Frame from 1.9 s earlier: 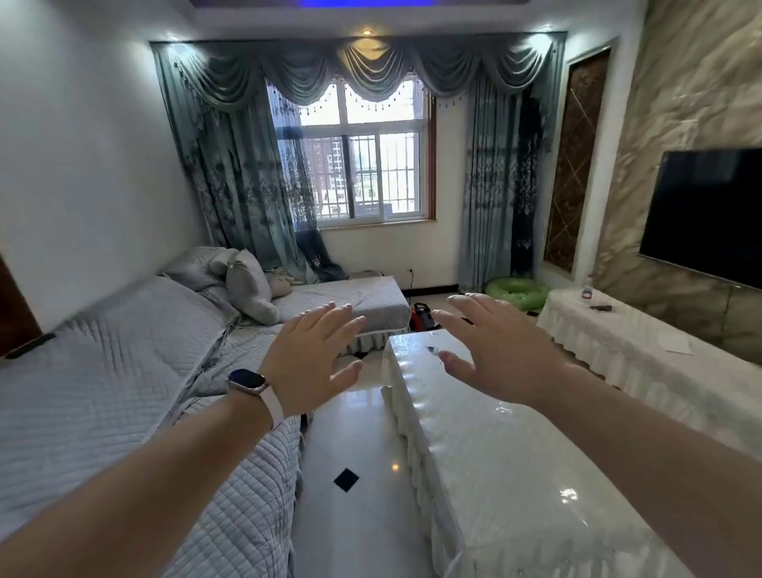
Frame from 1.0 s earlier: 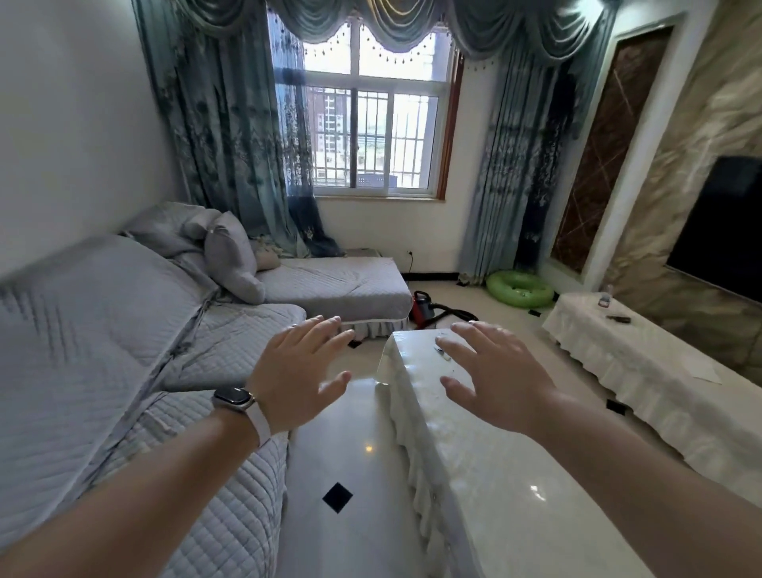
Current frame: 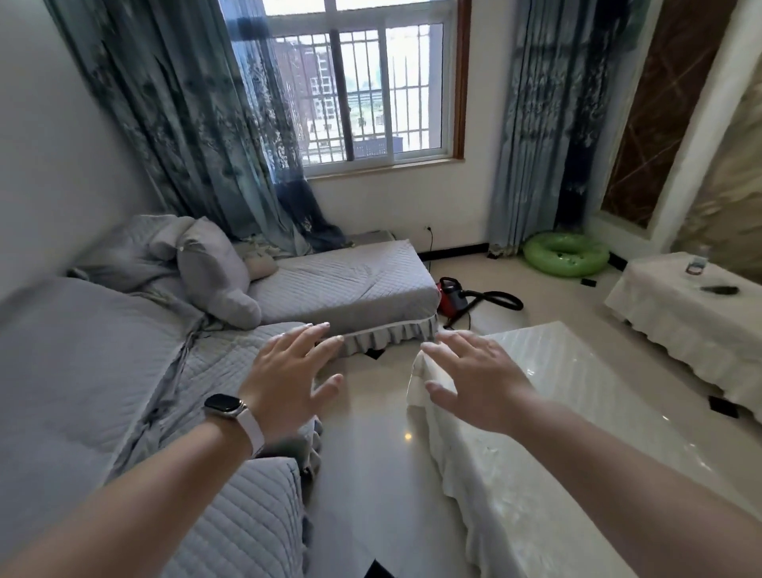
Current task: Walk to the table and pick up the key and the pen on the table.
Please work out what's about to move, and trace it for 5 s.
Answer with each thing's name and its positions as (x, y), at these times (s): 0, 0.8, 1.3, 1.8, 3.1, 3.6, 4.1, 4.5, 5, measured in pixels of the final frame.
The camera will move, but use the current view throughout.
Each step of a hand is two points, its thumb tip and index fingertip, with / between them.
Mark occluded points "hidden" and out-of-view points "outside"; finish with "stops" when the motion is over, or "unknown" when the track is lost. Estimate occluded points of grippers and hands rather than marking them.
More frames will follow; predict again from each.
bunch of black-headed keys with white fob: (492, 374) (492, 374) (492, 374) (492, 374) (492, 374) (492, 374) (484, 368) (483, 359) (489, 333)
silver key with white tag: hidden (487, 341) (487, 341) (487, 341) (487, 341) (487, 342) (485, 345) (482, 346) (488, 320)
left hand: (339, 377)/(336, 340) (365, 270)/(367, 258) (377, 246)/(383, 236) (425, 234)/(432, 229) (480, 321)/(490, 322) (485, 342)/(490, 339) (486, 344)/(486, 343) (483, 344)/(483, 343) (488, 321)/(486, 322)
right hand: (429, 385)/(428, 349) (418, 275)/(422, 257) (413, 250)/(423, 242) (452, 244)/(462, 245) (486, 336)/(499, 341) (483, 374)/(499, 377) (485, 371)/(489, 371) (481, 359)/(482, 359) (484, 330)/(487, 330)

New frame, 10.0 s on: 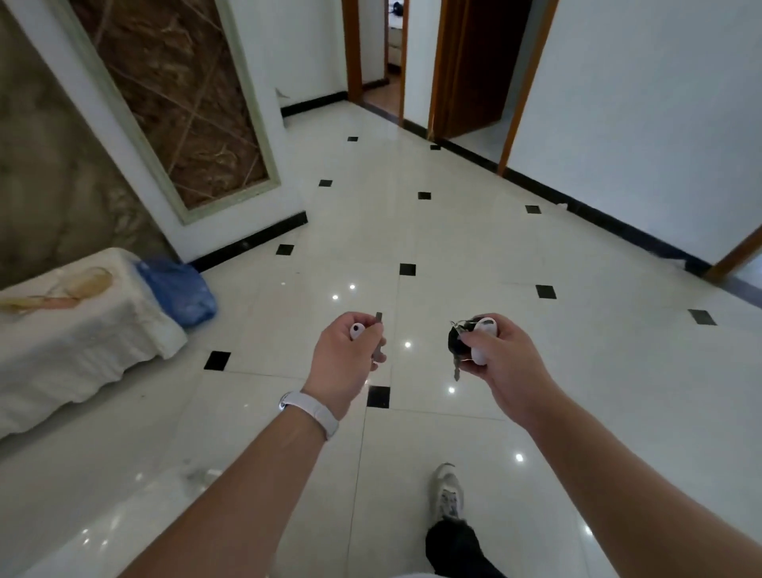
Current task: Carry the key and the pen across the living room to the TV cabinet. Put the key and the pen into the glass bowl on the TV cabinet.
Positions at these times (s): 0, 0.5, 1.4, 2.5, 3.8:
bunch of black-headed keys with white fob: (470, 341) (393, 215) (170, 162) (34, 150) (72, 257)
silver key with white tag: (367, 330) (311, 214) (96, 190) outside (54, 276)
left hand: (375, 328)/(379, 327) (316, 207)/(319, 207) (100, 182)/(103, 180) outside (56, 273)/(60, 272)
right hand: (466, 340)/(463, 334) (389, 216)/(387, 212) (163, 162)/(164, 162) (29, 148)/(28, 149) (70, 260)/(70, 257)

